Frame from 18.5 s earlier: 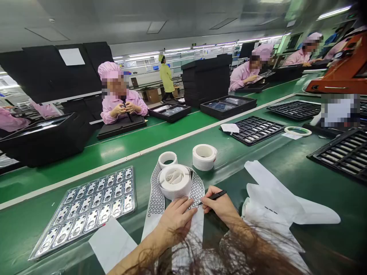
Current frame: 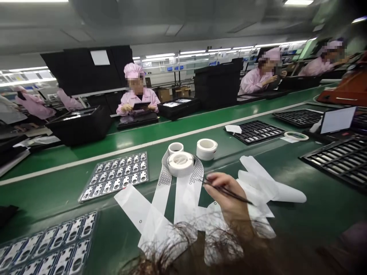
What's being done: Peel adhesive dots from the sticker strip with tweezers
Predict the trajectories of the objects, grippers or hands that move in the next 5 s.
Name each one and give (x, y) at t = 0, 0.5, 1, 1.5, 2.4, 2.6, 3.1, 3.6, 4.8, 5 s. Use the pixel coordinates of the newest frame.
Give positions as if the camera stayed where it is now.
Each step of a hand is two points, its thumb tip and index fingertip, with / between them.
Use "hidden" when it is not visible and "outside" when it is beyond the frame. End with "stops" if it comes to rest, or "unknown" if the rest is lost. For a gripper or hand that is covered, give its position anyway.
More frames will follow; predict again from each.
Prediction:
black tweezers: (227, 192) (200, 177) (177, 178) (179, 185) stops
right hand: (205, 188)/(212, 191) (189, 179)/(192, 179) (167, 178)/(170, 178) (170, 185)/(173, 186) stops

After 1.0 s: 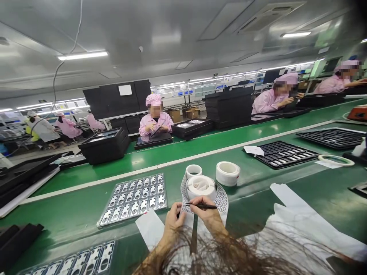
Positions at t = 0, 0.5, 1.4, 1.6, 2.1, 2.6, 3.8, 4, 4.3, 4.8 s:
black tweezers: (202, 206) (205, 215) stops
white sticker strip with black ring dots: (186, 209) (189, 213) stops
left hand: (182, 204)/(180, 207) (188, 209)/(187, 212) (189, 212)/(188, 211) (189, 211)/(188, 210) (190, 211)/(189, 209) (190, 209)/(190, 210) (189, 211)/(190, 211) (189, 210)/(190, 211) (191, 213)/(190, 211) (191, 213)/(190, 211)
right hand: (191, 205)/(194, 206) (195, 215)/(197, 216) (195, 215)/(197, 216) (195, 214)/(197, 216) (195, 214)/(197, 215) (195, 215)/(197, 216) stops

